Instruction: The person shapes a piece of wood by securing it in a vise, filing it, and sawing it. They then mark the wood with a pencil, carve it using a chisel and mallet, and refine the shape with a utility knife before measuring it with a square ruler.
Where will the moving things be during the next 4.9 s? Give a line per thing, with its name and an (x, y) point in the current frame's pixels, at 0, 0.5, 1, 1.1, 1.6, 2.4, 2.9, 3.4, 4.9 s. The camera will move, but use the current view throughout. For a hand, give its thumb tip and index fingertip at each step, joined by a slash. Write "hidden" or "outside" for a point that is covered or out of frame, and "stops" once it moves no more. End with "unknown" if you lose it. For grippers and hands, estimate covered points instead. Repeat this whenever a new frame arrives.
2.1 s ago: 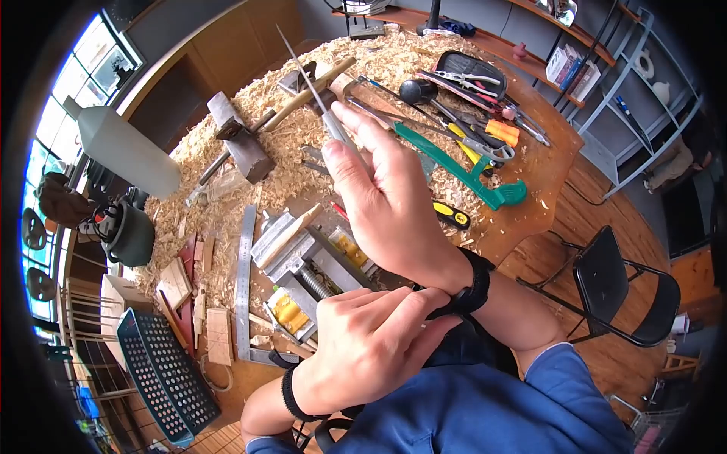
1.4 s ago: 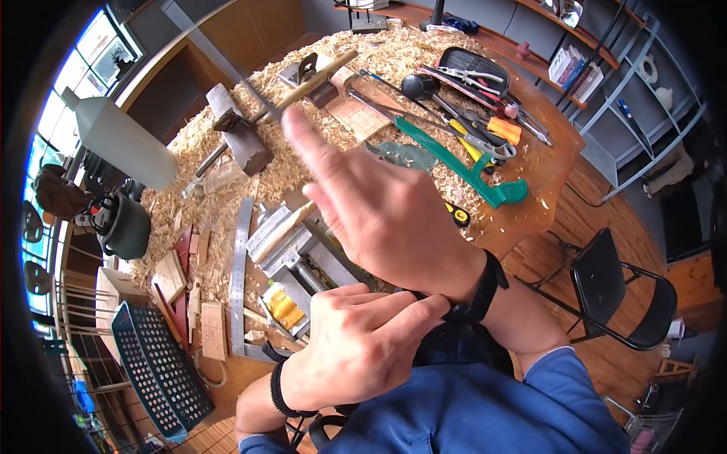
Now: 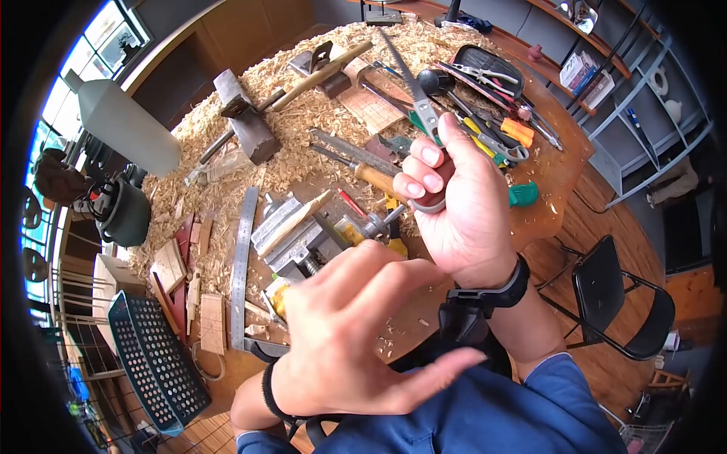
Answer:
narrow hand saw with grey handle: (420, 99) (437, 102) (522, 36) (481, 47) (440, 59) (283, 243) (293, 231) (312, 223) (333, 219)
small tapered wooden stick: (294, 222) (294, 222) (294, 222) (294, 222) (294, 222) (294, 222) (294, 222) hidden (309, 205)
left hand: (463, 341)/(424, 276) (471, 335)/(445, 291) (472, 328)/(450, 281) (474, 331)/(455, 284) (473, 337)/(468, 280) (220, 168)/(242, 201) (146, 160)/(169, 177) (176, 132)/(211, 158) (305, 216)/(302, 204)
right hand: (449, 111)/(435, 130) (470, 114)/(462, 140) (512, 95)/(514, 42) (499, 93)/(476, 50) (489, 93)/(447, 59) (308, 400)/(333, 329) (276, 385)/(312, 325) (283, 382)/(308, 327) (396, 295)/(377, 242)

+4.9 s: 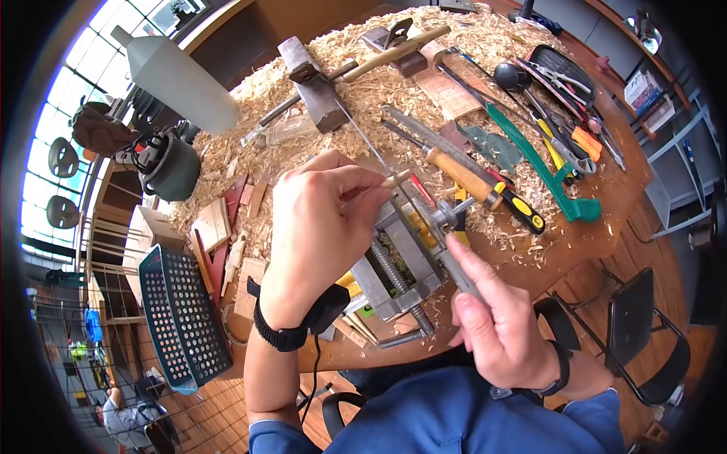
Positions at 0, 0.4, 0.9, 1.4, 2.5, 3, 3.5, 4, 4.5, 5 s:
narrow hand saw with grey handle: (411, 202) (418, 213) (433, 231) (437, 237) (410, 197) (428, 234) (418, 210) (429, 225) (434, 227) (418, 205)
right hand: (464, 293)/(453, 234) (460, 285)/(455, 221) (489, 324)/(486, 263) (489, 335)/(484, 275) (452, 273)/(443, 216) (479, 330)/(473, 274) (462, 291)/(452, 234) (479, 311)/(470, 255) (486, 306)/(477, 250) (471, 289)/(464, 230)

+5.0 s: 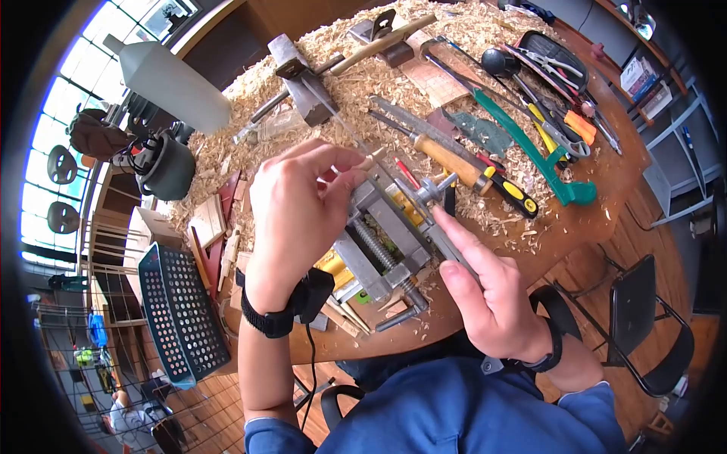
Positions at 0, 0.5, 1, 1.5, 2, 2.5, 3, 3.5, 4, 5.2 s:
narrow hand saw with grey handle: (398, 187) (502, 164) (447, 285) (391, 203) (399, 248) (490, 149) (485, 136) (373, 116) (369, 88) (357, 95)
small tapered wooden stick: (361, 166) (351, 172) (348, 176) (343, 178) (351, 174) (366, 165) (353, 171) (364, 199) (334, 180) (349, 176)
metal vise screw handle: (396, 320) (396, 320) (400, 316) (391, 316) (409, 301) (418, 308) hidden hidden hidden hidden
left hand: (354, 174)/(354, 163) (320, 167)/(307, 186) (327, 196)/(317, 174) (327, 206)/(321, 187) (361, 187)/(350, 166) (356, 175)/(347, 174) (339, 184)/(333, 175) (351, 204)/(350, 191) (329, 191)/(324, 173) (334, 194)/(332, 179)
right hand: (456, 272)/(446, 212) (479, 274)/(490, 273) (404, 327)/(425, 310) (386, 323)/(396, 306) (402, 299)/(412, 294) (441, 287)/(439, 257) (440, 269)/(438, 253) (390, 201)/(385, 177) (399, 157)/(392, 153) (379, 155)/(375, 152)

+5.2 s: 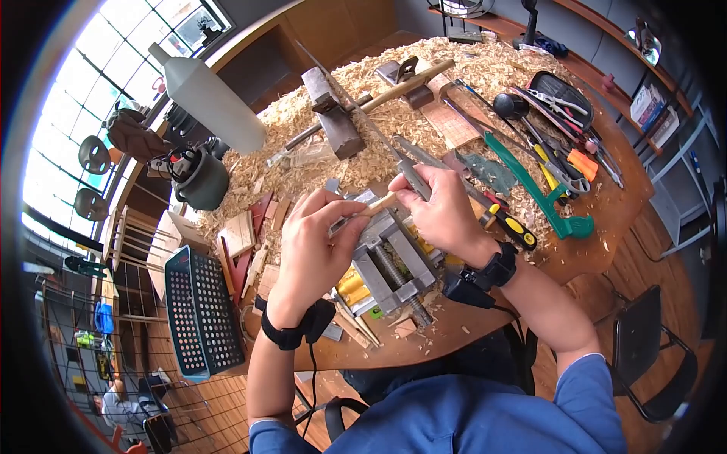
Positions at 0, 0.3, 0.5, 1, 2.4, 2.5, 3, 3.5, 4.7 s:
narrow hand saw with grey handle: (383, 140) (384, 138) (433, 180) (355, 399) (417, 251) (419, 249) (418, 232) (463, 209) (462, 318)
metal vise screw handle: hidden hidden hidden (403, 338) (427, 337) (428, 339) (415, 313) (440, 310) (400, 324)
right hand: (398, 191)/(395, 189) (401, 194)/(401, 193) (431, 255)/(448, 263) (419, 376)/(442, 370) (440, 338)/(430, 354) (442, 338)/(426, 352) (432, 299)/(448, 297) (452, 288)/(459, 298) (448, 326)/(444, 299)

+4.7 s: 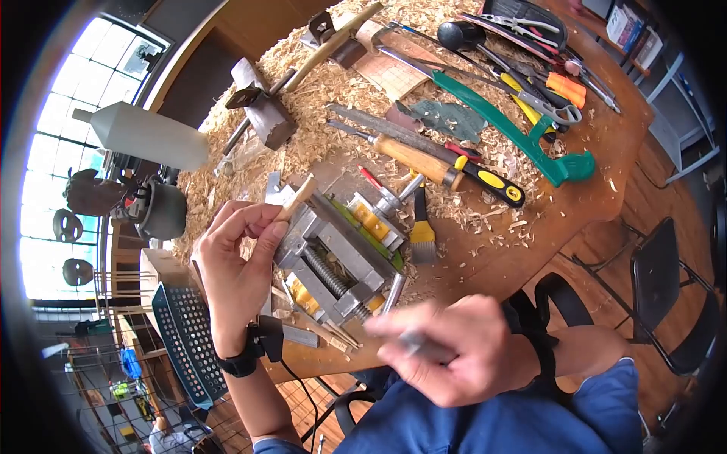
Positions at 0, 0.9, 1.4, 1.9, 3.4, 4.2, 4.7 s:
narrow hand saw with grey handle: (411, 340) (382, 236) (335, 230) (339, 229) (324, 216) (318, 210) (336, 225)
small tapered wooden stick: (292, 205) (295, 197) (296, 194) (297, 192) (294, 189) (304, 194) (306, 193)
left hand: (280, 227)/(277, 213) (286, 213)/(287, 201) (287, 208)/(288, 198) (283, 212)/(288, 201) (284, 211)/(286, 200) (290, 216)/(293, 206) (290, 216)/(296, 205)
right hand: (394, 351)/(380, 319) (415, 293)/(398, 211) (391, 299)/(372, 232) (404, 295)/(370, 230) (417, 286)/(355, 238) (401, 274)/(340, 225) (421, 299)/(379, 251)

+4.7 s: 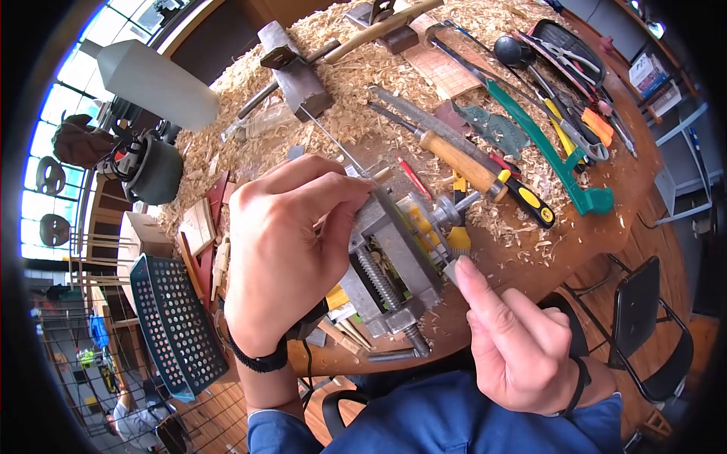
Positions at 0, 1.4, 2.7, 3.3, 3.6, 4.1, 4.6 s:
narrow hand saw with grey handle: (409, 221) (407, 225) (415, 221) (387, 187) (417, 224) (418, 233) (400, 208)
right hand: (486, 311)/(466, 259) (482, 318)/(458, 265) (489, 307)/(469, 258) (450, 260)/(419, 198) (491, 302)/(470, 252) (491, 319)/(474, 276) (467, 290)/(449, 240)

